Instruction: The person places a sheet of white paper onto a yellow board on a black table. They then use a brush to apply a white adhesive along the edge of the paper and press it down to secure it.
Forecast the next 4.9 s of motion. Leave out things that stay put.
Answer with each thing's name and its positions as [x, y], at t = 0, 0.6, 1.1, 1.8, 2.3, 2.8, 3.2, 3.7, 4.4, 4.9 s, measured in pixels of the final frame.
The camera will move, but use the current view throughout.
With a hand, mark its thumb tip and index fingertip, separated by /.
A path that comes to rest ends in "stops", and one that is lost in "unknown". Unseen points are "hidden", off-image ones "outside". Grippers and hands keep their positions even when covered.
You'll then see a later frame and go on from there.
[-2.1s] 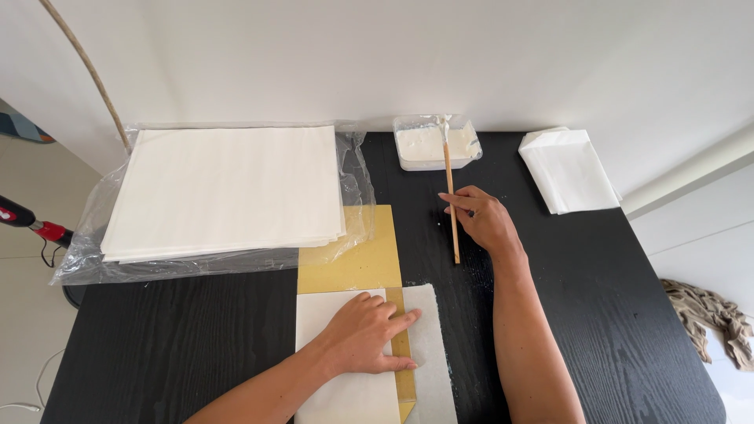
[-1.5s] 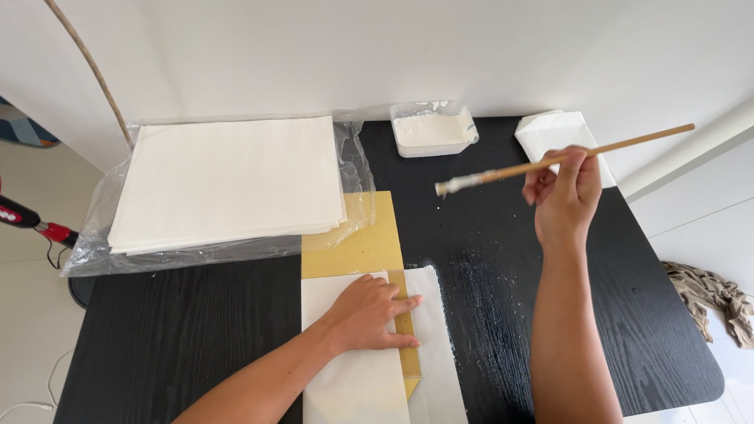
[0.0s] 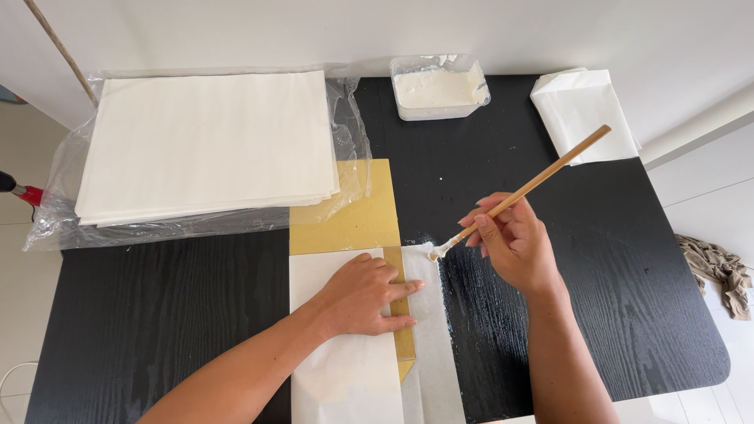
long wooden glue brush: [520, 193] [542, 197] [527, 196] [534, 195] [547, 207] [509, 219] [529, 216] [541, 216] [538, 212] [496, 216]
right hand: [481, 217]/[482, 205] [492, 213]/[492, 208] [484, 214]/[485, 212] [490, 212]/[490, 210] [482, 220]/[497, 219] [458, 245]/[466, 246] [466, 230]/[476, 235] [473, 228]/[481, 233] [473, 223]/[480, 231] [459, 245]/[467, 250]

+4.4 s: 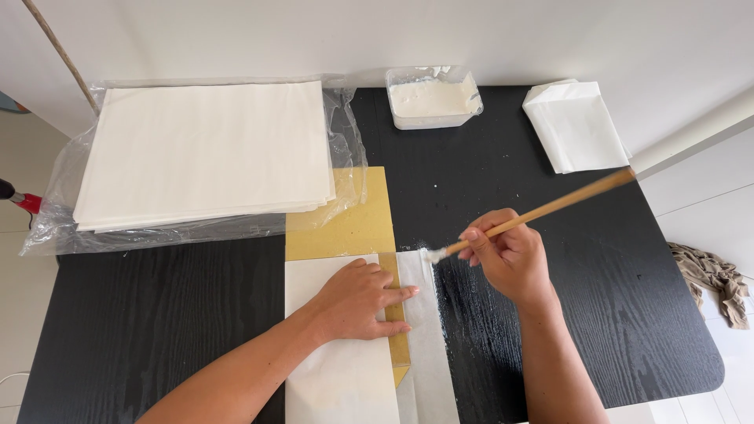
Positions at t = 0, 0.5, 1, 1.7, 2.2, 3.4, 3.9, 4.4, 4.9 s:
long wooden glue brush: [529, 217] [488, 220] [496, 217] [477, 222] [506, 216] [491, 221] [526, 220] [565, 127] [505, 106]
left hand: [408, 327]/[409, 295] [409, 329]/[409, 296] [408, 328]/[409, 308] [408, 331]/[413, 325] [406, 335]/[413, 328] [408, 351]/[415, 335] [408, 353]/[419, 336] [407, 359]/[419, 330] [413, 345]/[414, 329]
right hand: [466, 227]/[473, 235] [453, 250]/[461, 255] [453, 241]/[461, 248] [445, 247]/[455, 253] [453, 231]/[461, 235] [449, 252]/[456, 253] [468, 229]/[470, 231] [518, 112]/[510, 111] [479, 96]/[474, 99]

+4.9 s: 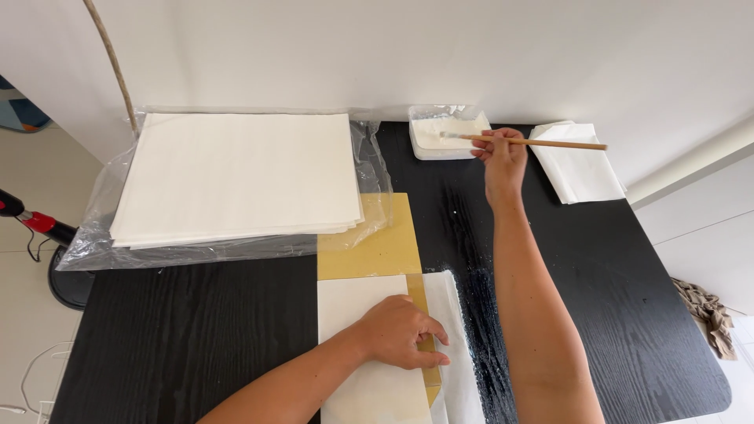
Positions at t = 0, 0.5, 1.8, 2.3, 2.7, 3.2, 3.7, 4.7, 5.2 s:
long wooden glue brush: [523, 141] [588, 204] [516, 260] [536, 244] [518, 265] [541, 255] [533, 253] [604, 264] [619, 412]
left hand: [448, 361]/[444, 346] [439, 358]/[440, 348] [440, 359]/[415, 348] [438, 359]/[414, 348] [439, 360]/[416, 348] [439, 360]/[416, 348] [440, 360]/[417, 347] [440, 363]/[417, 350] [444, 364]/[439, 336]
right hand: [499, 132]/[495, 135] [572, 192]/[568, 192] [498, 301]/[487, 284] [505, 288]/[497, 274] [495, 311]/[492, 304] [508, 303]/[508, 293] [498, 295]/[500, 287] [530, 269]/[533, 269] [516, 367]/[526, 365]

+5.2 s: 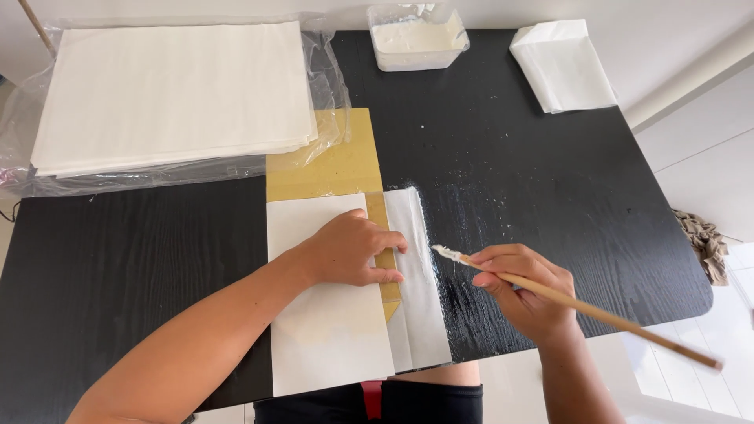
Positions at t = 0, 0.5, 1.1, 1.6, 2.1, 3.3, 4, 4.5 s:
long wooden glue brush: [577, 305] [588, 238] [596, 257] [544, 283] [571, 284] [598, 334] [612, 344] [576, 371]
right hand: [471, 270]/[482, 268] [516, 237]/[500, 249] [544, 247]/[527, 255] [464, 260]/[467, 262] [480, 264]/[481, 273] [515, 327]/[511, 340] [526, 335]/[517, 351] [492, 350]/[488, 345]

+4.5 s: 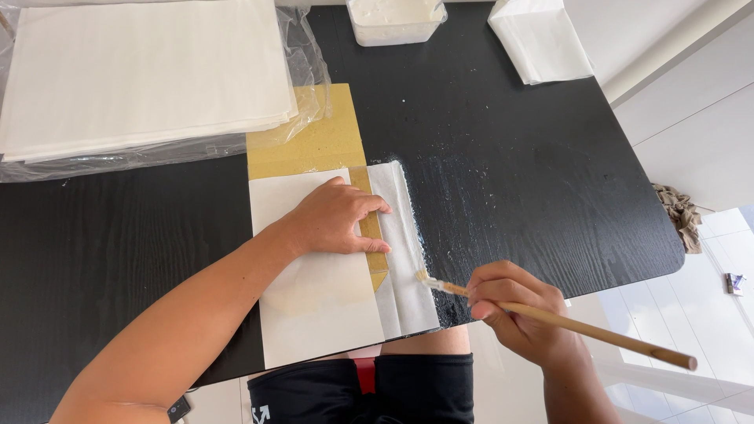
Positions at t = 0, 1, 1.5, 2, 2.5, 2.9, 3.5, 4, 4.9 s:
long wooden glue brush: [556, 320] [544, 300] [583, 338] [587, 333] [577, 342] [590, 331] [599, 327] [576, 326] [524, 264]
right hand: [477, 307]/[473, 304] [490, 322]/[489, 328] [506, 310]/[488, 310] [539, 323]/[519, 325] [506, 329]/[494, 341] [525, 305]/[502, 307] [536, 320]/[519, 333] [505, 305]/[494, 317] [469, 241]/[459, 255]

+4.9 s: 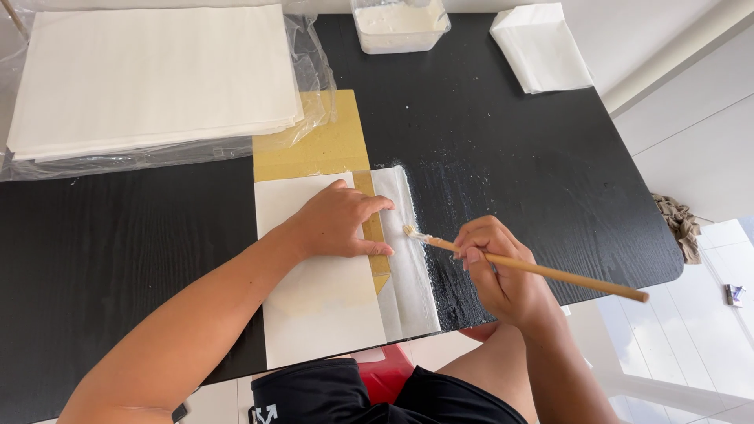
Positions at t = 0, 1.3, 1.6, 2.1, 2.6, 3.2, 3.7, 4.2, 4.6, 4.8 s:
long wooden glue brush: [525, 266] [593, 293] [582, 314] [560, 317] [593, 302] [470, 351] [467, 362] [556, 376] [576, 347] [590, 346]
right hand: [472, 244]/[461, 258] [546, 298]/[513, 289] [495, 297]/[485, 286] [480, 323]/[481, 312] [507, 318]/[505, 316] [456, 374]/[460, 342] [473, 408]/[470, 376] [573, 408]/[544, 367] [511, 333]/[494, 313] [516, 343]/[499, 330]

